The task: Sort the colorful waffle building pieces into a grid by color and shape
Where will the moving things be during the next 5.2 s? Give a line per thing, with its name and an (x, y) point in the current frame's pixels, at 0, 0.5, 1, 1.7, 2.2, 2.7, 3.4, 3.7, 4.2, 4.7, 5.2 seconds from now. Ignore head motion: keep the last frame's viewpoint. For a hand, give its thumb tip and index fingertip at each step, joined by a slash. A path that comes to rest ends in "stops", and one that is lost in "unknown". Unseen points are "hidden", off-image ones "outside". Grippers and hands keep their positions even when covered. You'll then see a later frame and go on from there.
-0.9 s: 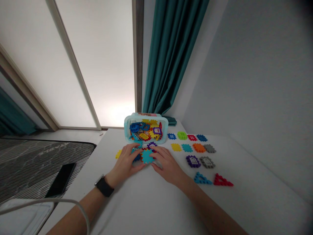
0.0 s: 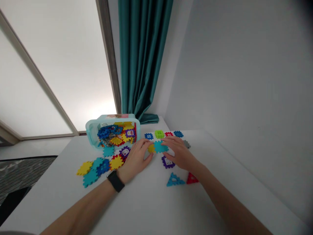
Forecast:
left hand: (152, 154)/(154, 145) (156, 153)/(160, 151) (158, 155)/(162, 150) (157, 154)/(161, 150) (157, 155)/(161, 151) (157, 155)/(160, 151) (126, 162)/(130, 157) (115, 166)/(120, 160) (119, 169)/(123, 163) stops
right hand: (165, 152)/(160, 145) (168, 149)/(164, 145) (168, 149)/(165, 146) (168, 151)/(165, 147) (169, 151)/(165, 147) (166, 148)/(162, 144) (144, 155)/(141, 156) (134, 163)/(130, 161) (135, 167)/(136, 159) (141, 165)/(138, 162) (133, 156)/(134, 158)

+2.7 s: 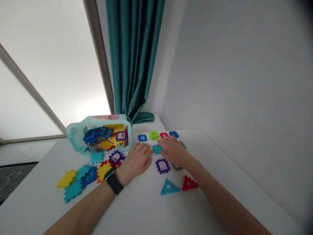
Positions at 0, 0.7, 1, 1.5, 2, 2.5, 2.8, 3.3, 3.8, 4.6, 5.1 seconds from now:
purple waffle piece with white window: hidden (128, 165) (128, 165) (127, 165) (128, 165) (122, 165) (114, 173) (107, 171) (109, 177) (105, 173) (105, 174)
left hand: (150, 159)/(154, 155) (115, 170)/(119, 165) (102, 176)/(108, 169) (107, 178)/(112, 170) (109, 180)/(113, 172) (106, 180)/(110, 172) (99, 179)/(102, 175) (97, 179)/(99, 178) (106, 190)/(108, 185) (100, 185)/(99, 180) (100, 185)/(100, 179)
right hand: (160, 151)/(156, 147) (136, 162)/(132, 162) (124, 171)/(120, 168) (126, 174)/(127, 165) (133, 171)/(129, 168) (123, 163)/(124, 165) (112, 170)/(119, 173) (112, 171)/(112, 169) (111, 171)/(112, 172) (113, 180)/(104, 174) (113, 180)/(106, 176)

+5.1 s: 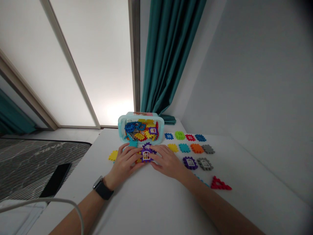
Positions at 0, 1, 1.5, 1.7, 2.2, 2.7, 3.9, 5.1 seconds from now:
purple waffle piece with white window: (146, 155) (147, 155) (148, 158) (147, 156) (147, 157) (147, 157) (146, 156) (175, 160)
left hand: (144, 162)/(143, 158) (144, 163)/(145, 157) (144, 161)/(144, 158) (140, 154)/(140, 156) (143, 155)/(142, 157) (142, 155)/(142, 156) (143, 164)/(143, 152) (171, 168)/(172, 160)
right hand: (152, 162)/(147, 157) (152, 161)/(148, 157) (153, 158)/(150, 158) (151, 157)/(153, 162) (150, 158)/(155, 166) (151, 158)/(155, 164) (152, 161)/(150, 159) (180, 167)/(177, 160)

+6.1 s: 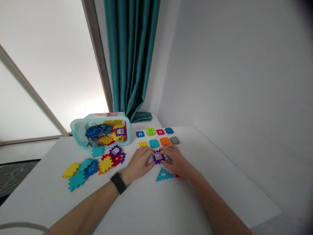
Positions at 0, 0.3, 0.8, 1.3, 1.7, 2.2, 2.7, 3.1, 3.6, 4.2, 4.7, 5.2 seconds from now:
left hand: (154, 163)/(155, 158) (154, 163)/(155, 159) (153, 163)/(155, 158) (153, 162)/(154, 159) (153, 162)/(154, 159) (151, 160)/(152, 154) (136, 158)/(137, 160) (111, 159)/(113, 159) (106, 171)/(101, 159) (107, 175)/(102, 162) (105, 176)/(104, 165) (98, 171)/(100, 156)
right hand: (164, 161)/(159, 156) (163, 161)/(159, 157) (163, 161)/(159, 157) (163, 161)/(159, 157) (163, 161)/(159, 157) (165, 158)/(161, 154) (155, 160)/(151, 158) (134, 162)/(128, 157) (114, 170)/(108, 160) (116, 170)/(111, 164) (114, 169)/(112, 165) (111, 166)/(104, 163)

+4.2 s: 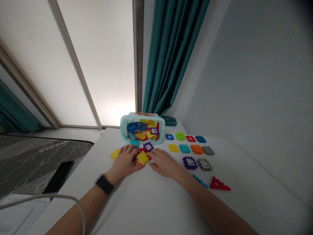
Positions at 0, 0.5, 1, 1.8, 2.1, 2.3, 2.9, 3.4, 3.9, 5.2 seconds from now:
yellow square waffle piece: (142, 158) (143, 158) (143, 153) (143, 153) (143, 154) (143, 154) (147, 154) (148, 158) (146, 156) (148, 153)
left hand: (143, 165)/(140, 154) (142, 166)/(141, 156) (138, 159)/(142, 147) (139, 160)/(141, 147) (139, 161)/(142, 147) (139, 161)/(141, 148) (142, 162)/(142, 153) (144, 164)/(143, 154) (142, 164)/(143, 152) (143, 160)/(145, 148)
right hand: (151, 163)/(146, 157) (149, 162)/(148, 158) (150, 159)/(144, 154) (150, 158)/(146, 156) (150, 158)/(147, 157) (150, 158)/(147, 157) (151, 152)/(150, 149) (149, 153)/(151, 153) (151, 153)/(150, 152) (155, 159)/(151, 158)

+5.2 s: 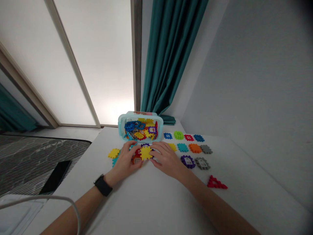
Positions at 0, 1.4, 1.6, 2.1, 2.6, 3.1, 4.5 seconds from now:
yellow square waffle piece: (146, 153) (171, 146) stops
left hand: (141, 160)/(142, 148) (164, 152)/(167, 151) (164, 152)/(168, 151) (166, 154)/(169, 152) (167, 155)/(171, 153) stops
right hand: (152, 158)/(149, 157) (176, 150)/(173, 147) (176, 150)/(173, 146) (176, 151)/(172, 147) stops

